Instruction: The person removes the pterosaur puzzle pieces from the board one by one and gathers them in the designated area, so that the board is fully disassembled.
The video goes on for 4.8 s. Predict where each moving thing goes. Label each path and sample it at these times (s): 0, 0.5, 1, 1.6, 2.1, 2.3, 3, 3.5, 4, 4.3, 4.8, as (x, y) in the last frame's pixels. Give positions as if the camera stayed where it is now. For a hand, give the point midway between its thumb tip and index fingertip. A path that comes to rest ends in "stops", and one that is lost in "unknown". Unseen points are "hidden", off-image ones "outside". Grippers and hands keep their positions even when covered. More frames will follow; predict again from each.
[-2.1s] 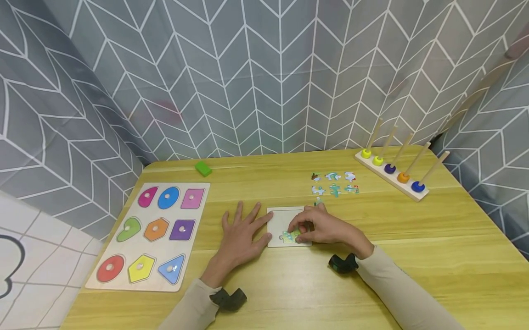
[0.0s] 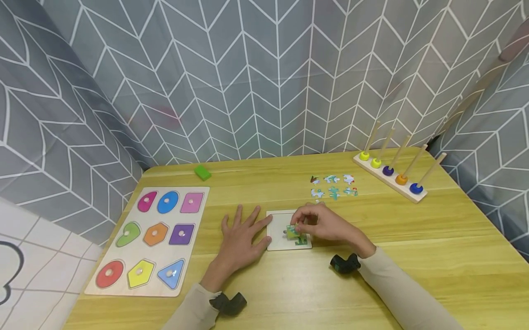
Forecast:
green jigsaw edge piece: (292, 233) (304, 219) (321, 208) (333, 205) stops
right hand: (291, 229) (306, 216) (324, 204) (335, 203) (336, 205) (336, 205) (334, 209) (323, 213) (302, 232) (298, 240) (298, 242)

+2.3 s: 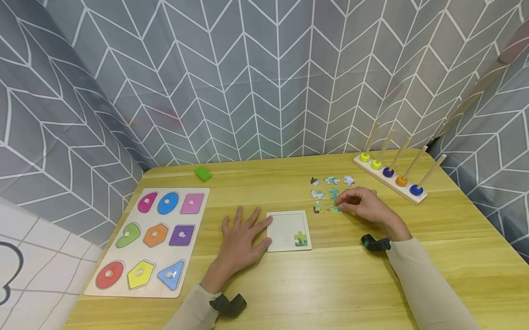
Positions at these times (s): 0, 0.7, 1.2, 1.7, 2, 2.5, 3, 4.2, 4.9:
green jigsaw corner piece: (301, 239) (301, 239) (301, 239) (301, 239) (300, 239) (300, 239) (300, 240) (319, 219) (345, 207)
right hand: (336, 206) (334, 210) (323, 214) (302, 233) (298, 241) (298, 242) (299, 241) (316, 218) (342, 203)

